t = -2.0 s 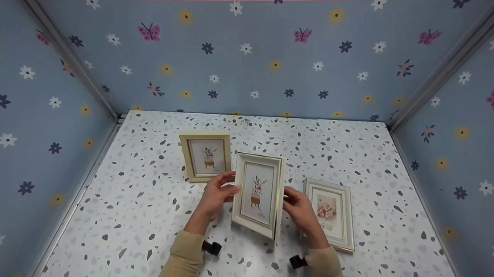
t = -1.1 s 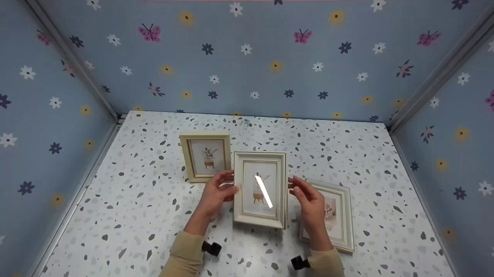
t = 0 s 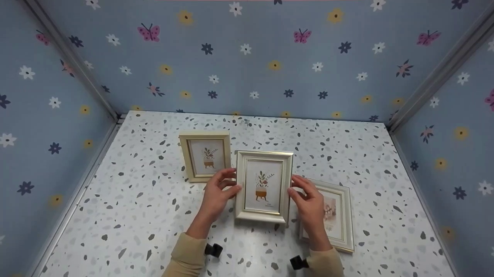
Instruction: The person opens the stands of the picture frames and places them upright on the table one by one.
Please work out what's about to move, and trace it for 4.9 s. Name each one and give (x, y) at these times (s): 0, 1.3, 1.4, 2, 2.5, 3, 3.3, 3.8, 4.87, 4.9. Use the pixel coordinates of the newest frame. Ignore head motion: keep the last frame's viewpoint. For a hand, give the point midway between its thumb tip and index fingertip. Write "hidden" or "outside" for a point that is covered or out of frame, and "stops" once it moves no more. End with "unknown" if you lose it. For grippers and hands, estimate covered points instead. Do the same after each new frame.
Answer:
silver picture frame with potted plant print: (263, 187) (267, 168) stops
left hand: (234, 174) (239, 162) (240, 160) (243, 158) (243, 160) (242, 160) (241, 160) (239, 167) (269, 184) (270, 185)
right hand: (284, 179) (286, 164) (287, 163) (286, 161) (286, 162) (286, 163) (288, 164) (294, 167) (315, 187) (317, 187)

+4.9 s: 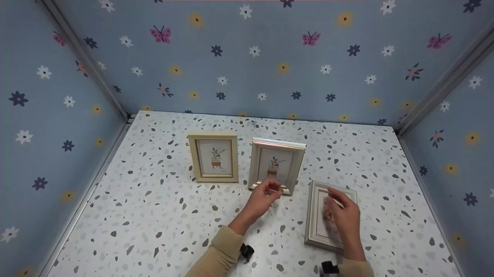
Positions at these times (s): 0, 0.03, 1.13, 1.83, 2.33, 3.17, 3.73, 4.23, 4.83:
cream picture frame with pink bouquet photo: (332, 215) (332, 215) (332, 215) (333, 216) (333, 215) (334, 212) (336, 209) (338, 205) (339, 200)
left hand: (276, 185) (276, 186) (300, 191) (305, 193) (307, 192) (307, 189) (312, 190) (314, 189) (314, 186)
right hand: (322, 189) (324, 190) (354, 204) (353, 204) (354, 204) (355, 204) (358, 204) (360, 199) (359, 195)

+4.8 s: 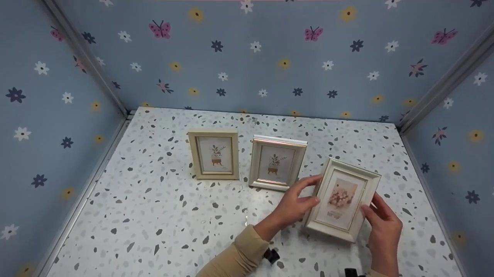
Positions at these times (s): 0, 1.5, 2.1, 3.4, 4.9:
cream picture frame with pink bouquet photo: (341, 199) (342, 196) (349, 195) (351, 209) (340, 192)
left hand: (315, 184) (307, 181) (311, 193) (303, 188) (306, 184)

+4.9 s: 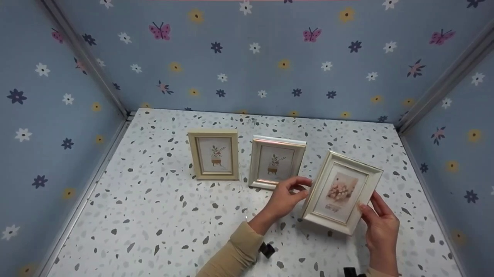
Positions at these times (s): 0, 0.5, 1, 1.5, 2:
cream picture frame with pink bouquet photo: (340, 192) (341, 189) (338, 183) (340, 179) (342, 178)
left hand: (305, 184) (308, 184) (311, 179) (313, 176) (315, 175)
right hand: (360, 192) (359, 190) (357, 187) (358, 183) (359, 181)

